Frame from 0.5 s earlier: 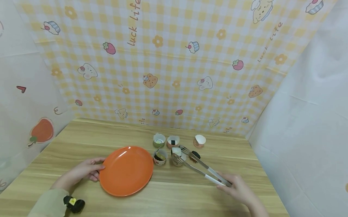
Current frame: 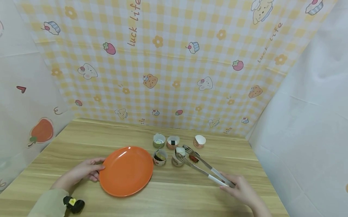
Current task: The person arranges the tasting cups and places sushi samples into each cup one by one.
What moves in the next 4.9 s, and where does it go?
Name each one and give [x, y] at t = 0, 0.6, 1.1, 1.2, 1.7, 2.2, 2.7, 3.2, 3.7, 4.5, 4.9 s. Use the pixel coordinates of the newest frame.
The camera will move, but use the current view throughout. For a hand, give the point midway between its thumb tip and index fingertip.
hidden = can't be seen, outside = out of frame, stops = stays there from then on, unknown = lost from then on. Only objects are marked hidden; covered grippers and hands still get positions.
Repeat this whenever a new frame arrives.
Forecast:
metal tongs with white grips: [208, 169] [208, 170] [208, 170] [208, 170] [208, 170] [208, 170] [212, 166] [218, 162] [228, 160] [233, 162] [233, 162]
right hand: [218, 181] [218, 182] [218, 183] [218, 183] [218, 183] [216, 182] [218, 179] [225, 175] [233, 174] [236, 176] [237, 177]

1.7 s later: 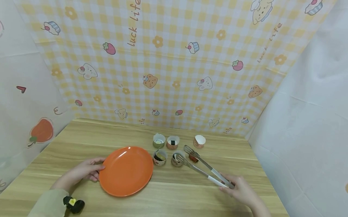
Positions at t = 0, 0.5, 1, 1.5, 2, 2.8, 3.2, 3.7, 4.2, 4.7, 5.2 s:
metal tongs with white grips: [208, 170] [208, 170] [211, 165] [218, 162] [228, 160] [233, 161] [233, 162] [232, 164] [232, 164] stops
right hand: [218, 183] [216, 182] [218, 178] [224, 175] [232, 174] [236, 176] [236, 176] [236, 177] [235, 176] stops

